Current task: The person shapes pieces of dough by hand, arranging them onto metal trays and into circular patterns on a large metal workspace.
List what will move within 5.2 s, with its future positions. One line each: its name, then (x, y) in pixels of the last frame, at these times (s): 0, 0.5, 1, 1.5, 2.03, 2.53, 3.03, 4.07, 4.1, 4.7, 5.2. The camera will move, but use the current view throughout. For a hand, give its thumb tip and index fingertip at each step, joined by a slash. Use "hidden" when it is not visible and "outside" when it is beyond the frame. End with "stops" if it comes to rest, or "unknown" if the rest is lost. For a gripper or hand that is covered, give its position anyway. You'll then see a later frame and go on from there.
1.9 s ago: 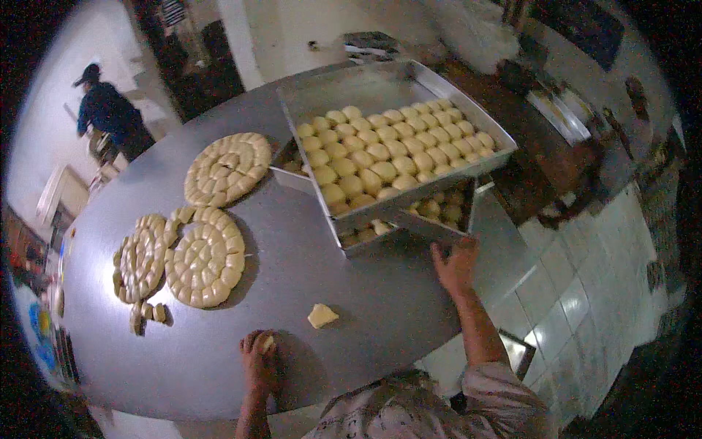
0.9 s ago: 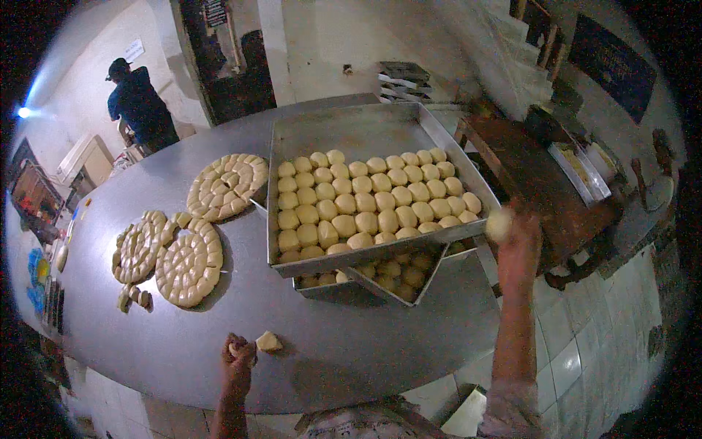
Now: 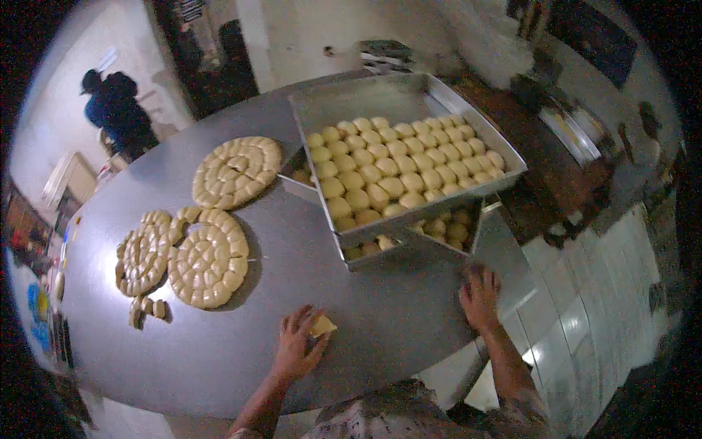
small dough wedge: (322, 326) (312, 325) (327, 309) (335, 323) (381, 311) (414, 300) (439, 291) hidden hidden hidden hidden
strip of dough segments: (147, 309) (147, 309) (147, 309) (147, 309) (147, 309) (146, 307) (173, 315) (327, 325) (327, 326) (271, 342) (293, 334)
small dough ball: hidden hidden hidden hidden hidden hidden hidden hidden hidden (441, 311) (476, 283)
left hand: (322, 333)/(322, 317) (311, 328)/(305, 326) (331, 315)/(324, 311) (326, 326)/(320, 322) (193, 333)/(188, 329) (153, 297)/(136, 305) (184, 308)/(166, 309) (318, 338)/(297, 323) (319, 340)/(297, 325) (292, 348)/(273, 328) (262, 340)/(259, 333)
right hand: (459, 287)/(469, 269) (450, 269)/(458, 260) (499, 269)/(500, 263) (402, 92)/(403, 89) (442, 321)/(437, 308) (443, 276)/(452, 265) (432, 278)/(442, 268) (405, 95)/(403, 88) (405, 89)/(402, 82) (428, 320)/(421, 307) (464, 278)/(473, 271)

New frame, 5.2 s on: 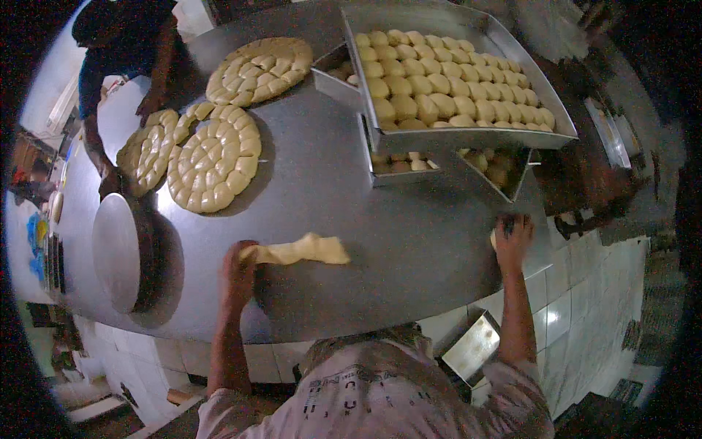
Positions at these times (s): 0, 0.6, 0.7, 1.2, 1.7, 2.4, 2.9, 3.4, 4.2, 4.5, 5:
strip of dough segments: (296, 251) (310, 256) (318, 251) (344, 254) (382, 251) (327, 242) (384, 228) (326, 233) (343, 235) (345, 233) (338, 236)
small dough ball: (495, 237) (501, 223) (506, 210) (583, 51) hidden hidden hidden hidden hidden hidden hidden
small dough ball: hidden hidden hidden hidden hidden (471, 252) (537, 162) (584, 53) (380, 48) hidden hidden
left hand: (259, 256)/(257, 247) (309, 270)/(303, 247) (317, 264)/(311, 243) (350, 260)/(330, 246) (381, 264)/(373, 243) (326, 258)/(319, 237) (374, 238)/(370, 225) (334, 246)/(322, 239) (351, 245)/(337, 233) (351, 246)/(338, 231) (349, 256)/(338, 236)
right hand: (485, 228)/(495, 223) (492, 225)/(500, 214) (494, 218)/(500, 208) (585, 56)/(584, 47) (439, 211)/(431, 173) (462, 244)/(472, 227) (476, 223)/(486, 208) (591, 61)/(591, 53) (381, 45)/(374, 41) (384, 43)/(375, 38) (444, 50)/(428, 38)

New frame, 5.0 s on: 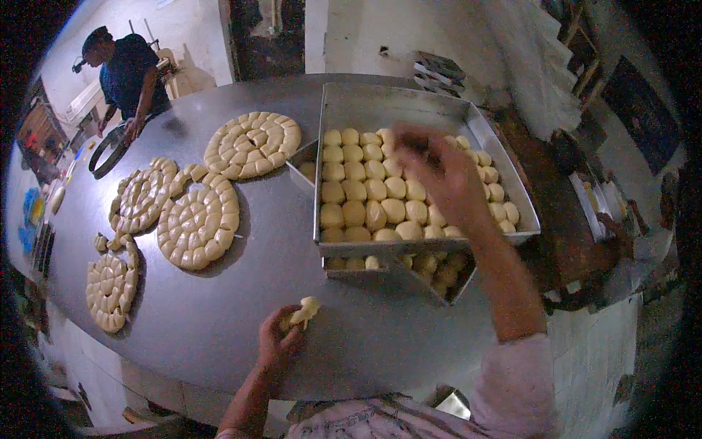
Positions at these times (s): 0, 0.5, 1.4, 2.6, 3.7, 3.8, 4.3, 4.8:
strip of dough segments: (302, 314) (223, 318) (329, 316) (327, 315) (328, 310) (332, 328) (234, 322) (294, 322)
small dough ball: hidden (427, 357) hidden (467, 148) hidden hidden hidden hidden
left hand: (308, 333)/(301, 314) (234, 326)/(234, 314) (327, 326)/(324, 310) (332, 326)/(323, 309) (327, 326)/(325, 304) (331, 341)/(327, 319) (246, 327)/(241, 319) (294, 334)/(288, 315)
right hand: (407, 164)/(397, 148) (416, 356)/(421, 341) (454, 320)/(461, 312) (460, 134)/(460, 136) (360, 147)/(356, 126) (352, 285)/(342, 244) (431, 328)/(445, 315) (422, 326)/(434, 315)

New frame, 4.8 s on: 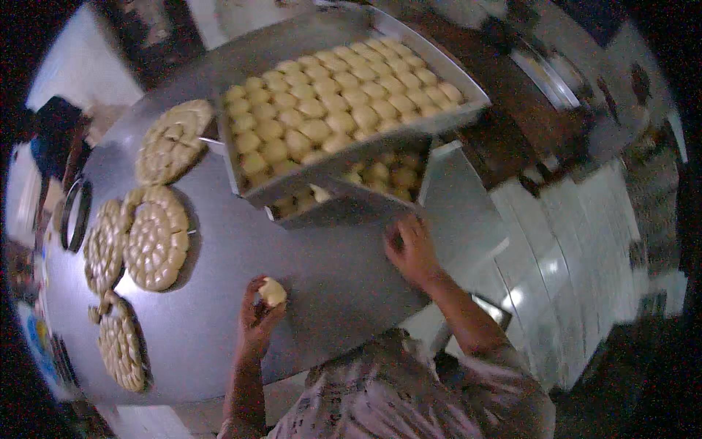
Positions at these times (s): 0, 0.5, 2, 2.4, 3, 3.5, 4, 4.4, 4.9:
strip of dough segments: (272, 292) (290, 279) (393, 270) (404, 272) (391, 116) outside (248, 78) hidden hidden
left hand: (278, 304)/(264, 287) (307, 282)/(293, 283) outside/(159, 394) unknown
right hand: (404, 244)/(410, 228) (450, 214)/(451, 202) (391, 276)/(387, 247) (387, 272)/(397, 254) (403, 245)/(405, 234) outside (258, 72)/(248, 73) (243, 78)/(242, 75) (214, 198)/(197, 183)

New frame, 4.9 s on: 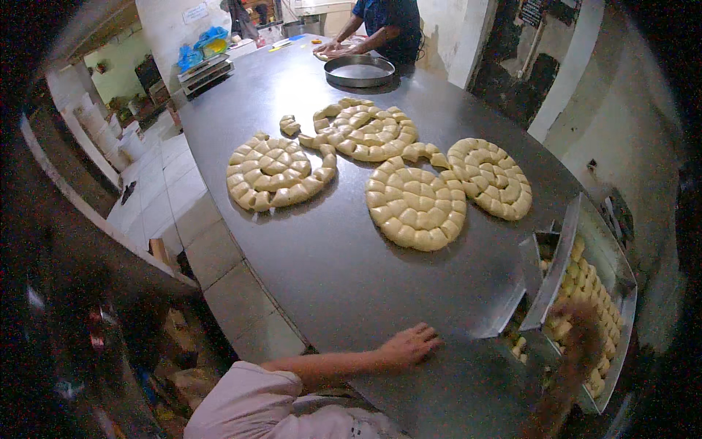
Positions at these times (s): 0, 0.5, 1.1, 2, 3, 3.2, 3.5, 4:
strip of dough segments: hidden hidden hidden (384, 223) (439, 352) (443, 349) (428, 331) (445, 347)
small dough ball: hidden hidden hidden hidden (465, 384) (456, 431) (459, 402) (496, 426)
left hand: (430, 357)/(436, 343) (341, 242)/(346, 238) (404, 205)/(413, 180) (372, 207)/(367, 201) (430, 355)/(423, 317) (429, 339)/(423, 319) (400, 308)/(400, 290) (378, 289)/(373, 283)
right hand: (562, 330)/(562, 308) (443, 368)/(459, 355) (442, 370)/(459, 355) (441, 369)/(461, 354) (469, 388)/(473, 375) (459, 426)/(471, 417) (454, 401)/(469, 396) (491, 416)/(501, 418)

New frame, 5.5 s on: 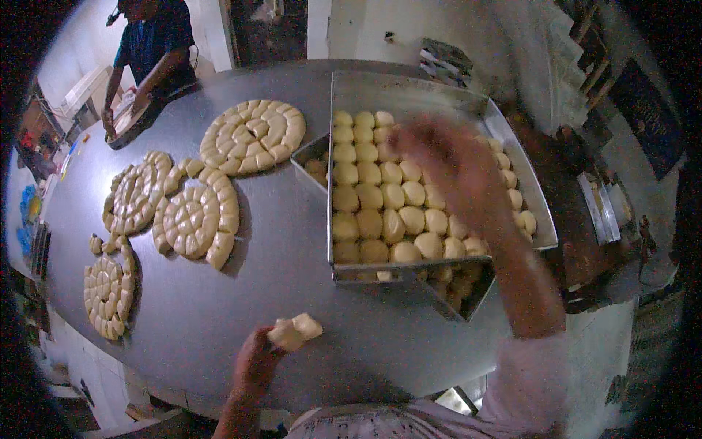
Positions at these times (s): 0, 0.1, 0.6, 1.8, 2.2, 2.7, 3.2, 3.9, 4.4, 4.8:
strip of dough segments: (296, 330) (296, 330) (312, 326) (285, 319) (286, 326) (333, 352) (251, 352) (255, 338) (270, 321) (271, 331)
small dough piece: hidden hidden (397, 341) (504, 328) hidden hidden hidden hidden hidden hidden
small dough ball: hidden hidden hidden hidden hidden hidden (401, 345) (461, 340) (505, 332) hidden
left hand: (284, 350)/(275, 335) (332, 366)/(331, 345) (308, 342)/(302, 308) (278, 323)/(274, 318) (277, 334)/(269, 324) (328, 358)/(329, 337) (260, 350)/(251, 352) (270, 340)/(257, 335) (285, 326)/(277, 320) (280, 327)/(267, 327)
right hand: (408, 146)/(399, 131) (356, 349)/(340, 327) (393, 345)/(400, 330) (506, 326)/(506, 304) (445, 73)/(448, 71) (356, 358)/(346, 327) (398, 343)/(404, 332) (429, 332)/(441, 326) (508, 332)/(511, 315) (480, 86)/(488, 84)

